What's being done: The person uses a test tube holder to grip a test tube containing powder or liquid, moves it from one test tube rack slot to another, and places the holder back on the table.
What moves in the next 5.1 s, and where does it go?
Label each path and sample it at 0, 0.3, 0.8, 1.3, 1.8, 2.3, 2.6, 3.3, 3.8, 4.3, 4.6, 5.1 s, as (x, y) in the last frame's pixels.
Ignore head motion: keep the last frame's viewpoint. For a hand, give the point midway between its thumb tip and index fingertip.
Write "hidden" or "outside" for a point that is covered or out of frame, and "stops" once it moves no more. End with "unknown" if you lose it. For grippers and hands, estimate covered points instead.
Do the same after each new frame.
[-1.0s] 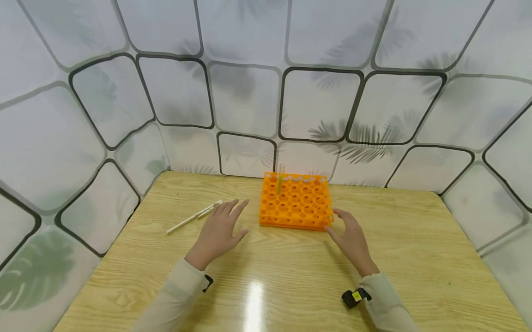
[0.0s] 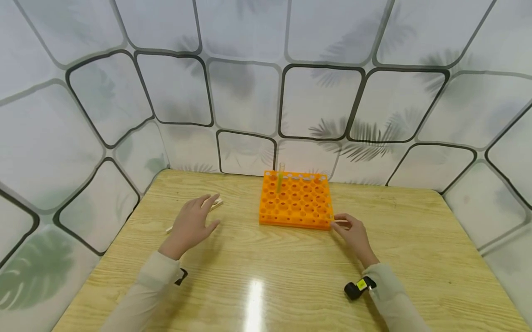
left hand: (219, 208) (215, 205) (214, 206) (211, 205) (209, 208) (206, 209) (205, 210) (204, 210) stops

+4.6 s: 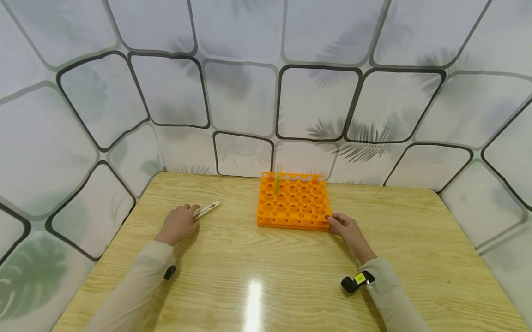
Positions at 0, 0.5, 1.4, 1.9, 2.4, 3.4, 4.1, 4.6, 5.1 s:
wooden test tube holder: (203, 211) (203, 211) (203, 212) (203, 212) (203, 211) (200, 205) (215, 195) (223, 188) (228, 185)
left hand: (199, 214) (198, 215) (197, 217) (197, 217) (197, 217) (194, 210) (207, 201) (216, 193) (221, 191)

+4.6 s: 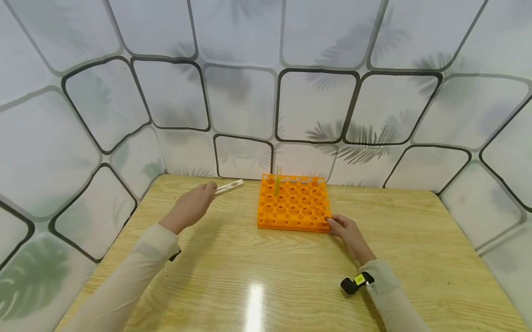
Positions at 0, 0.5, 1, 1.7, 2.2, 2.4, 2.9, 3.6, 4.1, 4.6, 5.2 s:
wooden test tube holder: (224, 189) (228, 186) (233, 184) (240, 177) (248, 170) (251, 167) (256, 162) (260, 162) (262, 163) stops
left hand: (217, 195) (221, 192) (227, 189) (229, 187) (237, 179) (239, 177) (243, 173) (248, 172) (250, 172) stops

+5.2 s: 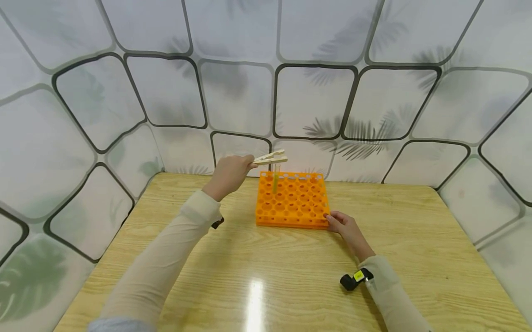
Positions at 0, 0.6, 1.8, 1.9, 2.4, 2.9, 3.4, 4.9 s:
left hand: (252, 168) (254, 170) (255, 173) (256, 174) (255, 175) stops

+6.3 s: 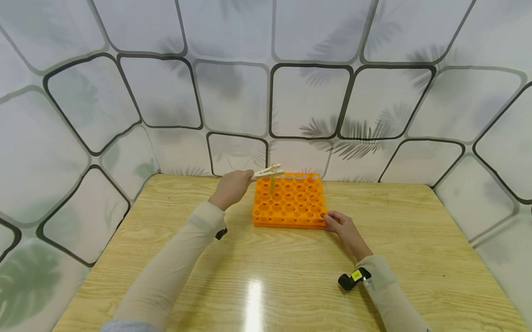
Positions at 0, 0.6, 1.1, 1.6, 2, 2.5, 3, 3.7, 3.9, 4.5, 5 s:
wooden test tube holder: (262, 173) (261, 175) (260, 177) (261, 179) (261, 181) (261, 182) (260, 183) stops
left hand: (252, 183) (252, 185) (251, 187) (252, 188) (251, 190) (252, 191) stops

